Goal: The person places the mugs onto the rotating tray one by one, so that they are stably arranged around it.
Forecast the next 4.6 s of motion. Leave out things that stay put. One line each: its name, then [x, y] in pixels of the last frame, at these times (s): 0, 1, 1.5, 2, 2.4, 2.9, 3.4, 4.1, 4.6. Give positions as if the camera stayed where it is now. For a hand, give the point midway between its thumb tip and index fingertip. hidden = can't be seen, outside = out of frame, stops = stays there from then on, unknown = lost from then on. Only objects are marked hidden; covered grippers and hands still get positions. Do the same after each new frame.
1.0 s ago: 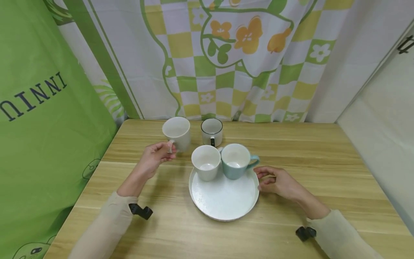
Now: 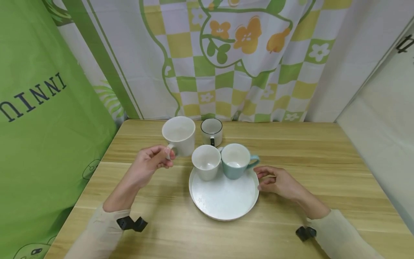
plain white mug: [180, 136] [209, 154] [228, 169] [238, 182] [240, 187] [242, 188] [242, 188] [244, 189] [246, 189]
left hand: [175, 153] [198, 177] [215, 193] [225, 203] [229, 205] [232, 207] [230, 207] [236, 213] [240, 216]

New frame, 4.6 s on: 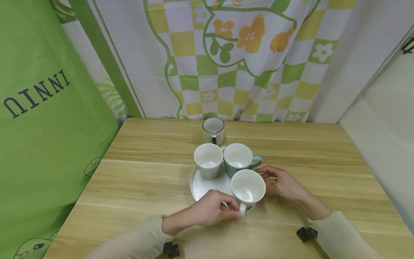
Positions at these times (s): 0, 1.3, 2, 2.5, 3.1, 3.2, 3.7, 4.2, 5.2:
left hand: [242, 215] [209, 189] [199, 175] [194, 166] [197, 153] [198, 151] [203, 146] [207, 143] [214, 141]

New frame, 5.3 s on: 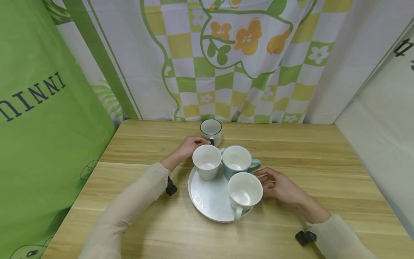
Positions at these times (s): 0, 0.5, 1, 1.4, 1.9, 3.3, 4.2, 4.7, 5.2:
white mug with black rim and handle: [211, 132] [211, 132] [209, 132] [209, 131] [208, 131] [207, 132] [198, 129] [191, 126] [186, 125]
left hand: [213, 143] [213, 143] [208, 143] [206, 143] [203, 141] [205, 142] [195, 138] [189, 137] [183, 136]

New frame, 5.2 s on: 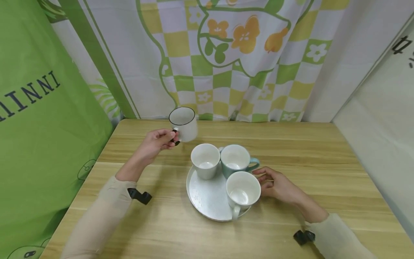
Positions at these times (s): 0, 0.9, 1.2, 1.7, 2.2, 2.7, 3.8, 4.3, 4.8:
white mug with black rim and handle: [184, 124] [182, 130] [184, 135] [189, 146] [197, 162] [203, 174] [210, 189] stops
left hand: [180, 135] [176, 144] [175, 150] [178, 163] [182, 180] [186, 192] [193, 202] [193, 199] [194, 196]

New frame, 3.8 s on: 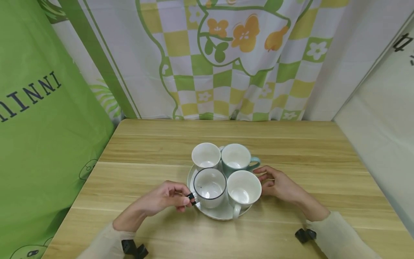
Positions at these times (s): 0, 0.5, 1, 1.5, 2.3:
left hand: [194, 201] [194, 198] [194, 195] [193, 191] [196, 181]

